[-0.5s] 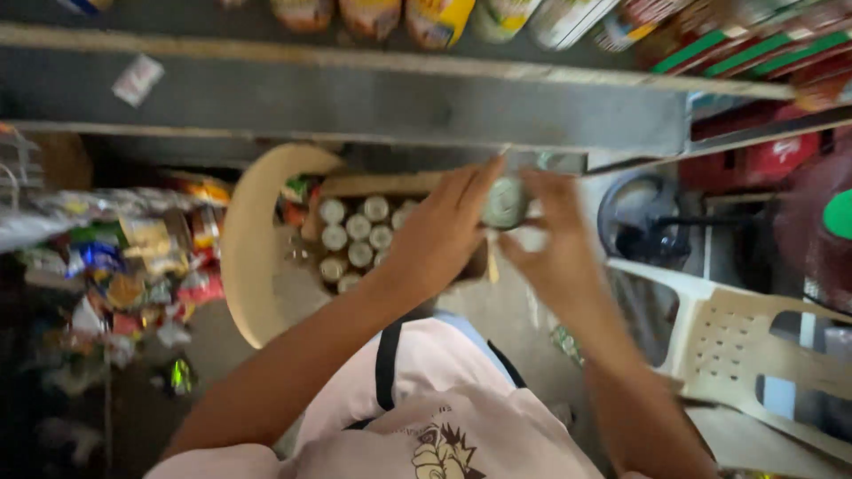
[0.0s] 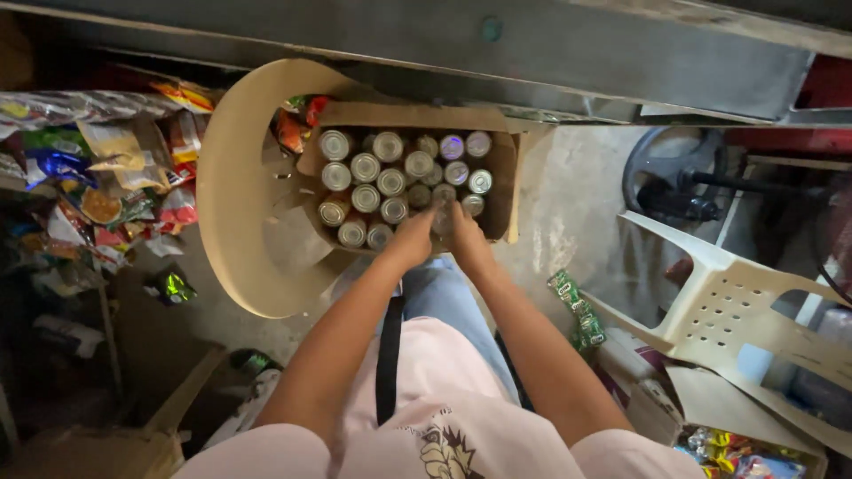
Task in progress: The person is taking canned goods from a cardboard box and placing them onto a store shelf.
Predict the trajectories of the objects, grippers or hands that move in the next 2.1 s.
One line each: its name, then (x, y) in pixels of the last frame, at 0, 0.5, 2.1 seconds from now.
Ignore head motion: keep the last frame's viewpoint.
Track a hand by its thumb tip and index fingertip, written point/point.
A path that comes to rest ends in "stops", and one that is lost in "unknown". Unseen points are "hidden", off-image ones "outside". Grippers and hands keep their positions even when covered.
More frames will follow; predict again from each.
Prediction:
small tin can with silver lid: (443, 209) (441, 227) hidden
left hand: (425, 234)/(440, 200) (423, 237)/(430, 221) unknown

